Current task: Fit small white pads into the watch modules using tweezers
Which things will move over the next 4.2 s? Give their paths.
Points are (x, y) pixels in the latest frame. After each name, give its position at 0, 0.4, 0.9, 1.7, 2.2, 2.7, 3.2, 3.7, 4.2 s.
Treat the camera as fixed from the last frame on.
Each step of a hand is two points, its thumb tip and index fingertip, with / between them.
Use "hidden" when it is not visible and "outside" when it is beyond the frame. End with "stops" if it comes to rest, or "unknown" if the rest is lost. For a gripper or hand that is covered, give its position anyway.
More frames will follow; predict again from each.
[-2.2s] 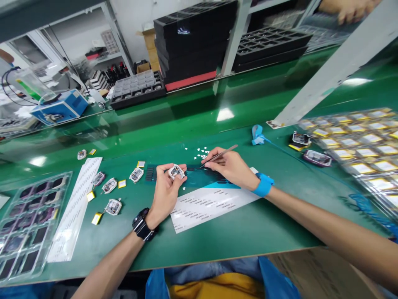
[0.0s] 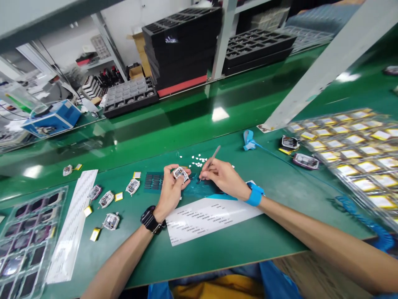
metal tweezers: (210, 163) (220, 150) (208, 117) (210, 130) (223, 119) (220, 125) (224, 121) (223, 90) (215, 96)
white watch module with yellow battery: (180, 174) (183, 170) hidden (162, 137) (153, 137) (153, 139) (138, 128) (134, 131) (108, 124)
left hand: (184, 173)/(178, 168) (185, 164)/(181, 160) (173, 140)/(181, 133) (170, 147)/(179, 139) (176, 167)/(174, 136) (176, 167)/(173, 136) (174, 157)/(166, 136) (147, 134)/(143, 130) (135, 193)/(128, 185)
right hand: (198, 173)/(204, 171) (200, 160)/(207, 158) (184, 141)/(188, 140) (181, 151)/(183, 156) (185, 153)/(192, 145) (184, 153)/(189, 151) (184, 148)/(189, 147) (187, 118)/(198, 114) (182, 124)/(190, 124)

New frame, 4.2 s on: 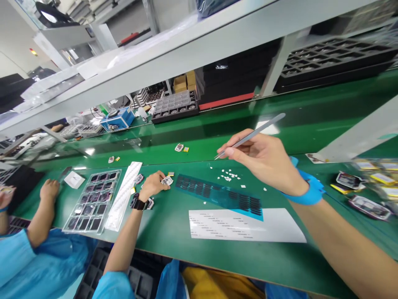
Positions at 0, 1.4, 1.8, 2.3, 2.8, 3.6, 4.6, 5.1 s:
metal tweezers: (250, 136) (219, 187) (230, 150) (226, 160) (223, 181) (216, 185) (233, 162) (226, 184)
white watch module with yellow battery: (167, 181) (205, 170) (199, 165) (202, 167) (202, 171) (204, 168) (205, 173) (209, 172)
left hand: (168, 187)/(164, 180) (212, 175)/(209, 171) (208, 169)/(207, 165) (210, 169)/(210, 166) (209, 172)/(214, 169) (213, 171)/(212, 168) (211, 172)/(211, 173) (210, 169)/(212, 163)
right hand: (222, 150)/(228, 149) (222, 165)/(209, 169) (226, 159)/(222, 165) (218, 160)/(214, 162) (224, 160)/(214, 167) (218, 164)/(209, 167) (215, 168)/(214, 173) (215, 168)/(212, 176)

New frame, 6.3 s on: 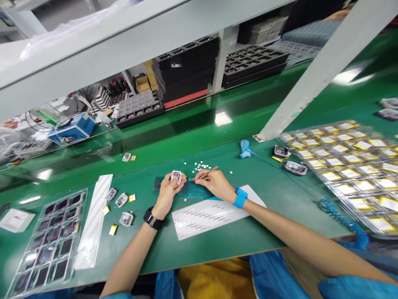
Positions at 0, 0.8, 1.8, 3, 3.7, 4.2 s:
metal tweezers: (204, 174) (204, 166) (203, 175) (215, 181) (226, 186) (224, 182)
white watch module with yellow battery: (176, 177) (178, 182) (180, 186) (179, 188) (194, 196) (194, 196)
left hand: (179, 175)/(179, 174) (183, 177)/(181, 172) (180, 178)/(186, 175) (194, 198)/(184, 178) (203, 213)/(198, 187) (204, 213)/(198, 186)
right hand: (195, 181)/(196, 182) (190, 176)/(193, 177) (188, 185)/(189, 188) (202, 192)/(208, 190) (217, 199)/(222, 197) (217, 197)/(222, 195)

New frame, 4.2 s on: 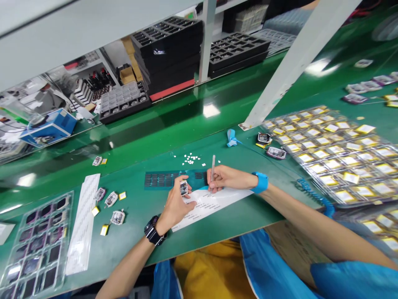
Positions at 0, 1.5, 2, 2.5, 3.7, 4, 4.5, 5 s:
metal tweezers: (213, 172) (206, 173) (202, 176) (204, 167) (200, 169) (187, 158) (187, 178) (192, 182)
white watch module with yellow battery: (184, 188) (171, 182) (171, 183) (139, 146) (123, 152) stops
purple watch module with yellow battery: (99, 194) (99, 194) (99, 194) (99, 194) (91, 184) (154, 177) (175, 189) (177, 193)
left hand: (195, 203)/(188, 178) (184, 188)/(171, 174) (177, 182)/(170, 174) (145, 144)/(137, 139) (103, 174)/(94, 171) (161, 177)/(155, 169) (181, 190)/(174, 178) (182, 198)/(178, 184)
right hand: (206, 187)/(211, 185) (183, 179)/(190, 180) (183, 179)/(190, 180) (185, 173)/(191, 172) (188, 171)/(188, 176) (184, 164)/(181, 171) (177, 179)/(170, 183) (185, 187)/(184, 191)

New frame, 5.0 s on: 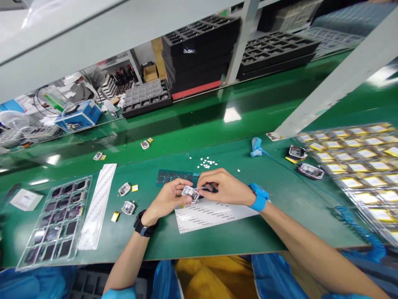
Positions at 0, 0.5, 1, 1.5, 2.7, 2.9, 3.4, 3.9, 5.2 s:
metal tweezers: (208, 187) (211, 159) (207, 185) (202, 190) (207, 181) (207, 182) (207, 184) (206, 187) (236, 176)
purple watch module with yellow battery: (190, 194) (187, 189) (187, 191) (189, 194) (185, 192) (186, 193) (186, 193) (189, 188) (190, 184)
left hand: (196, 201)/(192, 186) (196, 194)/(189, 183) (193, 190)/(193, 184) (195, 193)/(194, 187) (192, 189)/(189, 188) (191, 190)/(188, 190) (192, 192)/(189, 192) (193, 186)/(192, 183) (192, 180)/(192, 182)
right hand: (200, 190)/(198, 194) (203, 166)/(204, 170) (197, 182)/(190, 185) (202, 182)/(192, 189) (192, 186)/(191, 189) (192, 187)/(191, 190) (193, 189)/(192, 193) (194, 185)/(191, 187) (220, 179)/(221, 182)

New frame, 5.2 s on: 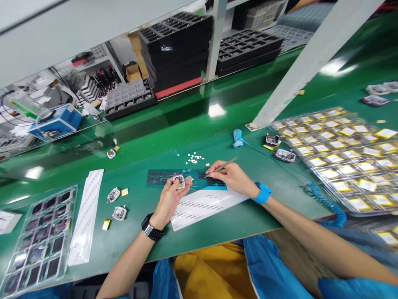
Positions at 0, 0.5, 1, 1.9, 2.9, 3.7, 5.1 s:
metal tweezers: (221, 168) (216, 166) (210, 163) (199, 175) (203, 172) (204, 166) (194, 175)
left hand: (181, 177)/(181, 179) (179, 175)/(179, 177) (178, 174)/(179, 171) (178, 178)/(182, 174) (184, 189)/(181, 172) (182, 183)/(175, 171) (181, 199)/(173, 174)
right hand: (207, 173)/(208, 176) (206, 172)/(209, 175) (196, 172)/(200, 172) (185, 183)/(187, 185) (189, 181)/(192, 179) (192, 173)/(195, 170) (186, 187)/(192, 182)

